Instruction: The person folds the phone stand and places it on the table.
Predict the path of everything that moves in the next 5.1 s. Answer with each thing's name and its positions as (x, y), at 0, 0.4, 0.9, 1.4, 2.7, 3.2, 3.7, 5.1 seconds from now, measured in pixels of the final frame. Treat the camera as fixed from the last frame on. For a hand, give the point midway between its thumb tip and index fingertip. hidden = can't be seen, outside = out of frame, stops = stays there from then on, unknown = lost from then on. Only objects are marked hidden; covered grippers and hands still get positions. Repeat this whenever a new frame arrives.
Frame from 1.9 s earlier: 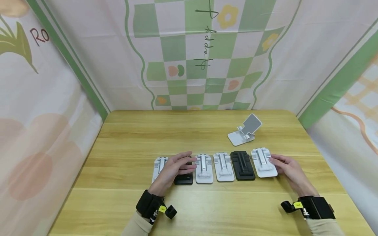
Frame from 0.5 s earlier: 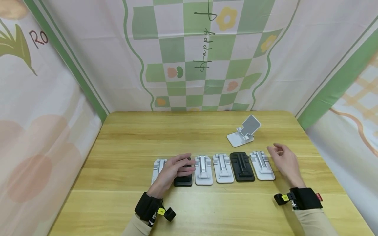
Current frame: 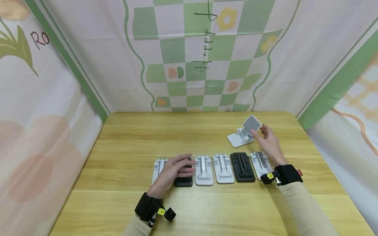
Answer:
white phone stand with gray pad: (245, 132) (245, 133) (245, 133) (247, 128) (209, 159) (208, 161) stops
left hand: (196, 158) (196, 159) (198, 160) (200, 161) (205, 161) stops
right hand: (267, 128) (256, 127) (257, 128) (259, 122) (218, 152) (215, 152) (213, 151) (212, 148)

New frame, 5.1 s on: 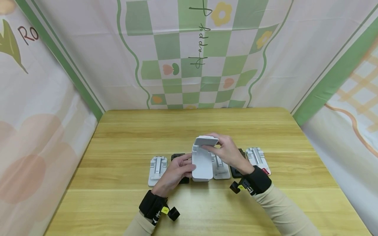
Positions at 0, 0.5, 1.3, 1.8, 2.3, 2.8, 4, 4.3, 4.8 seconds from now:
white phone stand with gray pad: (203, 158) (203, 158) (200, 159) (197, 156) (196, 155) stops
left hand: (203, 160) (202, 160) (201, 160) (198, 155) (196, 154) (195, 154) (193, 153) stops
right hand: (209, 144) (208, 144) (210, 142) (206, 154) (205, 160) (205, 164) (211, 146) (207, 149) (207, 150)

